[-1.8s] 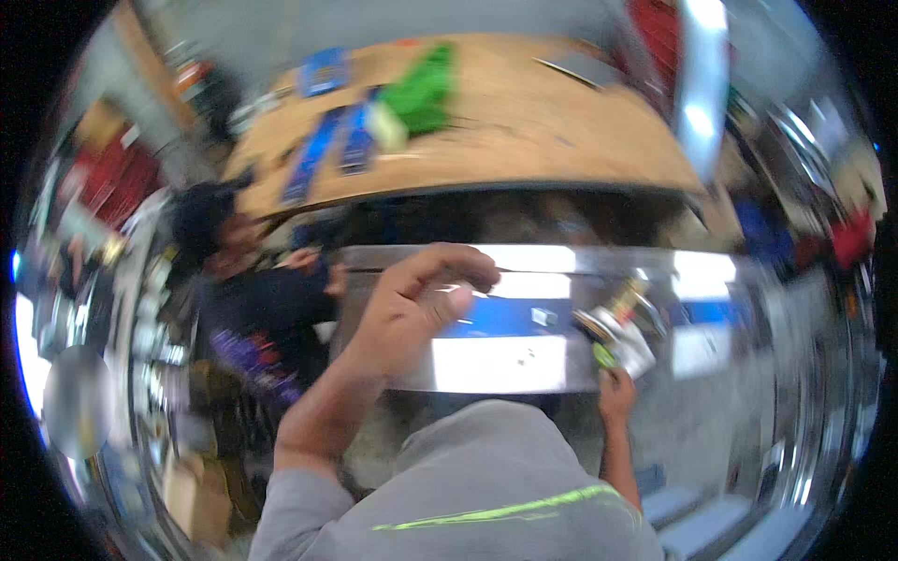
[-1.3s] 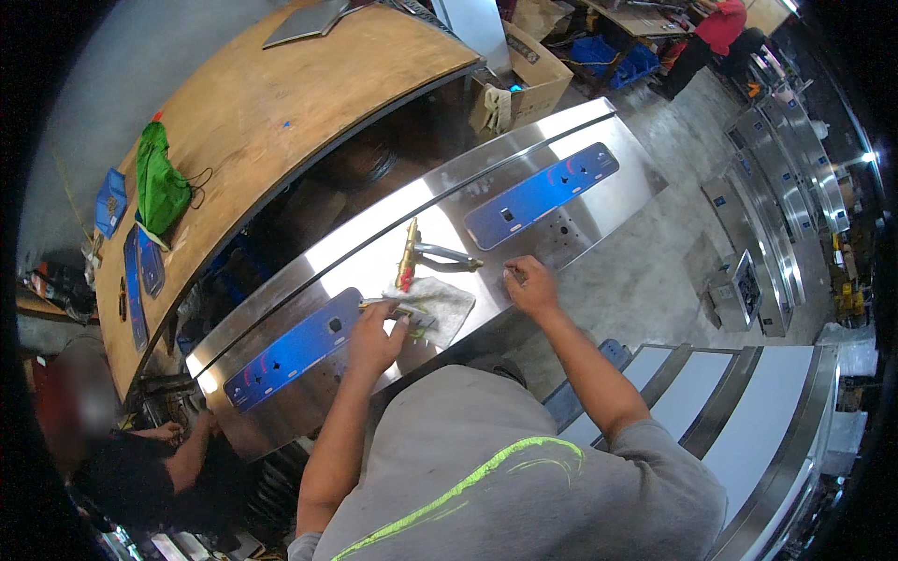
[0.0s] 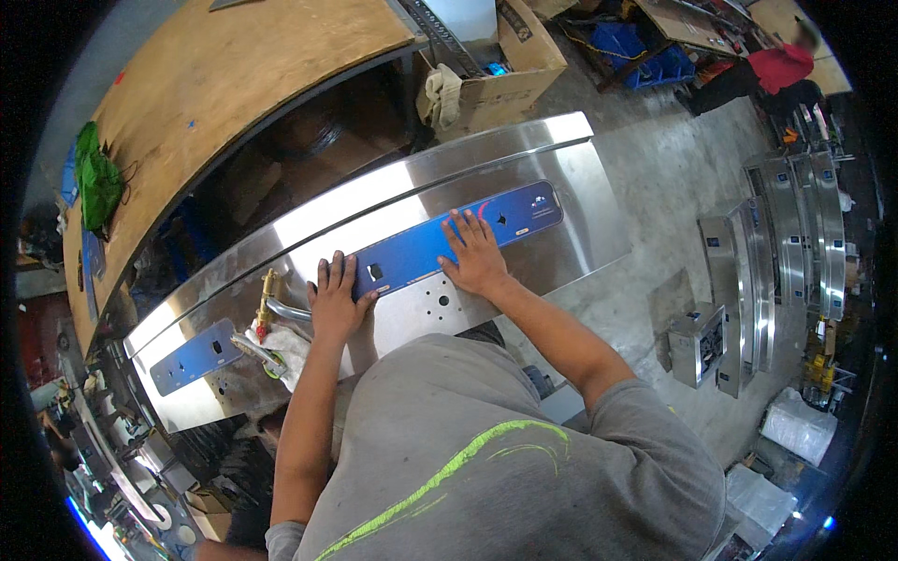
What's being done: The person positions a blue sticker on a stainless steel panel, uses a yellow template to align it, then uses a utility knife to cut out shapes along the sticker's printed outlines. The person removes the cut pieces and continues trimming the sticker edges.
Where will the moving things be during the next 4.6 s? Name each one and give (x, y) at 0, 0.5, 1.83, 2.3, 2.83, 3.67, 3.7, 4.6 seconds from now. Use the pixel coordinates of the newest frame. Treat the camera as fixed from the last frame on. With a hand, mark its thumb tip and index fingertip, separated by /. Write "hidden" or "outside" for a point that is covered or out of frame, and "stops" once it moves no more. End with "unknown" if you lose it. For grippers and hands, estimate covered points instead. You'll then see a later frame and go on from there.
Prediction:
right hand: (442, 260)/(445, 220) (439, 263)/(447, 223) (506, 228)/(528, 198) (506, 226)/(527, 193) (491, 217)/(526, 186) (426, 248)/(463, 209) (423, 249)/(460, 210) (417, 256)/(445, 213)

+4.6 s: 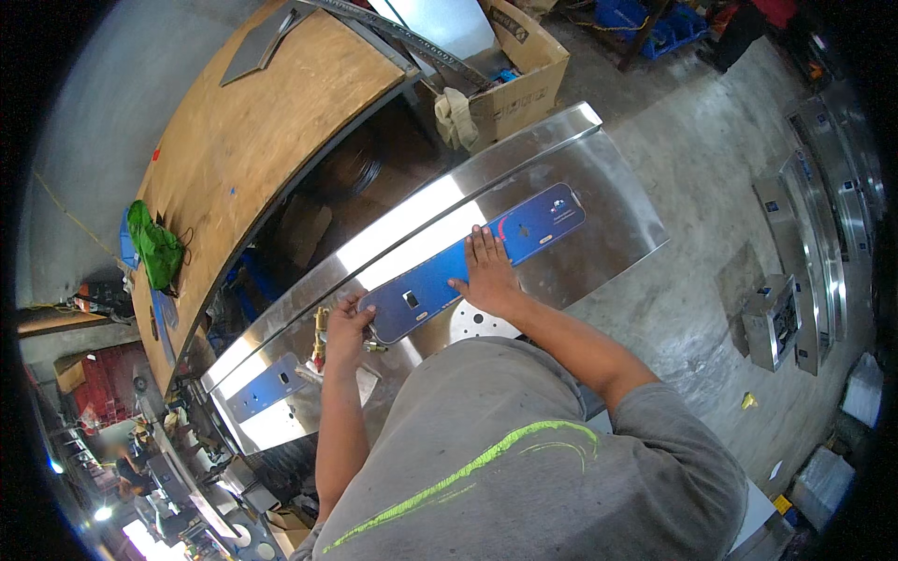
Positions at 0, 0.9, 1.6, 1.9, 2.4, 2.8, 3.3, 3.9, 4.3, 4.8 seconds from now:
long blue control panel sticker: (474, 258) (574, 179) (642, 164) (640, 155) (599, 170) (528, 232) (476, 256) (467, 257) stops
yellow backing paper: hidden (585, 172) (653, 163) (648, 153) (610, 166) (509, 245) (417, 317) (486, 302) stops
left hand: (373, 307)/(362, 288) (525, 241)/(529, 233) (575, 210)/(567, 219) (571, 210)/(565, 215) (524, 232)/(520, 240) (438, 289)/(436, 290) (369, 331)/(366, 335) (352, 295)/(350, 281) (350, 319)/(349, 297) (353, 322)/(352, 304)
right hand: (452, 278)/(473, 233) (551, 201)/(559, 197) (646, 160)/(657, 152) (633, 155)/(646, 146) (577, 196)/(589, 180) (506, 258)/(506, 230) (468, 283)/(449, 254) (458, 283)/(437, 260) (496, 241)/(492, 214) (521, 232)/(520, 207)

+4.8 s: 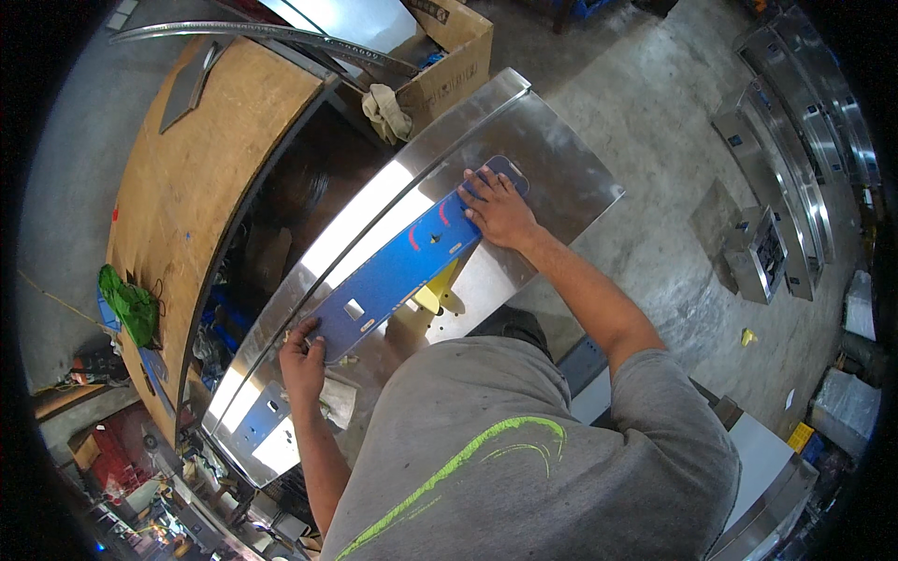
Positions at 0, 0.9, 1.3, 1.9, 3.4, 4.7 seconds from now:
yellow backing paper: (438, 289) (438, 289) (438, 289) (438, 289) (387, 327) (334, 336)
left hand: (318, 340)/(314, 322) (322, 340)/(318, 323) (323, 340)/(319, 323) (331, 338)/(321, 319) (345, 290)/(362, 290) (339, 316)/(335, 324)
right hand: (467, 214)/(462, 189) (464, 223)/(463, 189) (463, 222)/(460, 192) (457, 227)/(452, 200) (453, 239)/(444, 210) (451, 239)/(440, 214)

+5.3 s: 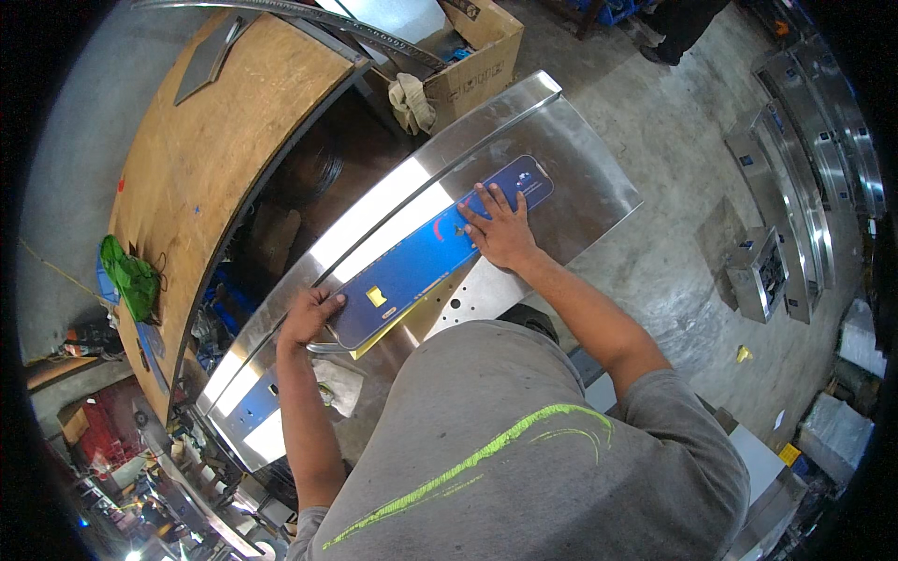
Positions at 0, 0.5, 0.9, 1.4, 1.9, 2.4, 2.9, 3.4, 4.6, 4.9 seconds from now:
yellow backing paper: (382, 331) (382, 331) (382, 331) (382, 331) (382, 331) (382, 331) (323, 327) (316, 329) (283, 333) (286, 331)
left hand: (343, 298)/(343, 308) (350, 297)/(344, 308) (356, 298)/(348, 306) (358, 300)/(343, 308) (360, 298)/(348, 304) (363, 297)/(351, 300) (365, 298)/(349, 306) (362, 303)/(344, 313) (314, 329)/(310, 301) (307, 332)/(302, 307)
right hand: (470, 229)/(461, 206) (480, 217)/(469, 193) (481, 216)/(468, 194) (468, 228)/(453, 207) (461, 238)/(448, 213) (456, 241)/(443, 218) (444, 254)/(428, 232) (442, 256)/(425, 235) (424, 272)/(406, 254) (418, 276)/(399, 258)

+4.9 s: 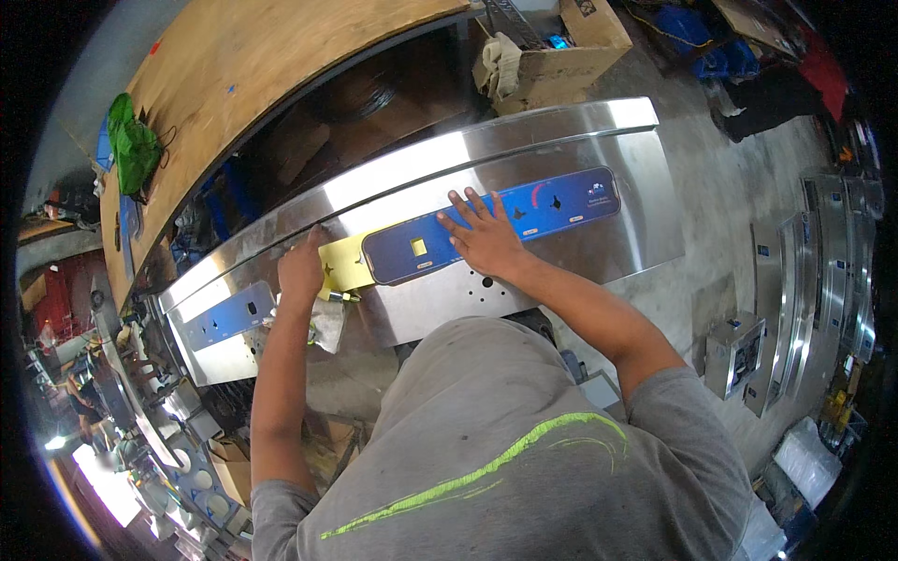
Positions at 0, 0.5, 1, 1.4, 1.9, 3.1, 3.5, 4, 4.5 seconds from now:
yellow backing paper: (345, 264) (357, 267) (364, 284) (366, 289) (330, 270) (268, 272) (281, 274) (272, 275) (195, 346)
left hand: (310, 258)/(313, 230) (361, 263)/(351, 230) (391, 248)/(392, 211) (389, 257)/(390, 236) (335, 258)/(345, 247) (232, 299)/(234, 283) (245, 308)/(244, 295) (250, 311)/(247, 299) (211, 329)/(195, 322)
right hand: (454, 239)/(440, 214) (449, 240)/(437, 215) (453, 238)/(442, 213) (453, 241)/(441, 214) (451, 241)/(438, 217) (434, 246)/(424, 219) (416, 255)/(406, 223) (382, 265)/(369, 240) (357, 271)/(358, 225)

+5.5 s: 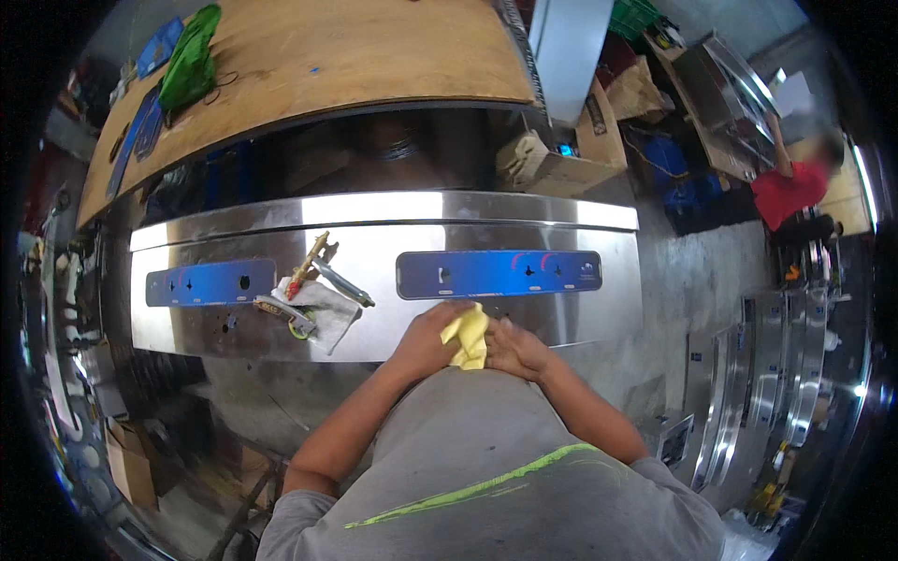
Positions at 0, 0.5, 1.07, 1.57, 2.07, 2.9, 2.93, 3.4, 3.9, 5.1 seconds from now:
yellow backing paper: (467, 338) (630, 375) (667, 379) (694, 314) (676, 264) (648, 116) (650, 107) hidden hidden hidden
left hand: (460, 340)/(469, 307) (632, 372)/(644, 354) (537, 271)/(506, 247) (524, 278)/(513, 278) (508, 287)/(495, 284) (569, 282)/(556, 272) (571, 286)/(556, 279) (643, 314)/(630, 320) (650, 320)/(637, 337) (592, 412)/(580, 418)
right hand: (478, 339)/(461, 331) (633, 356)/(626, 342) (672, 365)/(666, 372) (690, 296)/(688, 308) (669, 250)/(666, 260) (646, 113)/(646, 117) (647, 102)/(647, 106) (632, 87)/(633, 88) (631, 112)/(631, 107) (589, 268)/(579, 255)

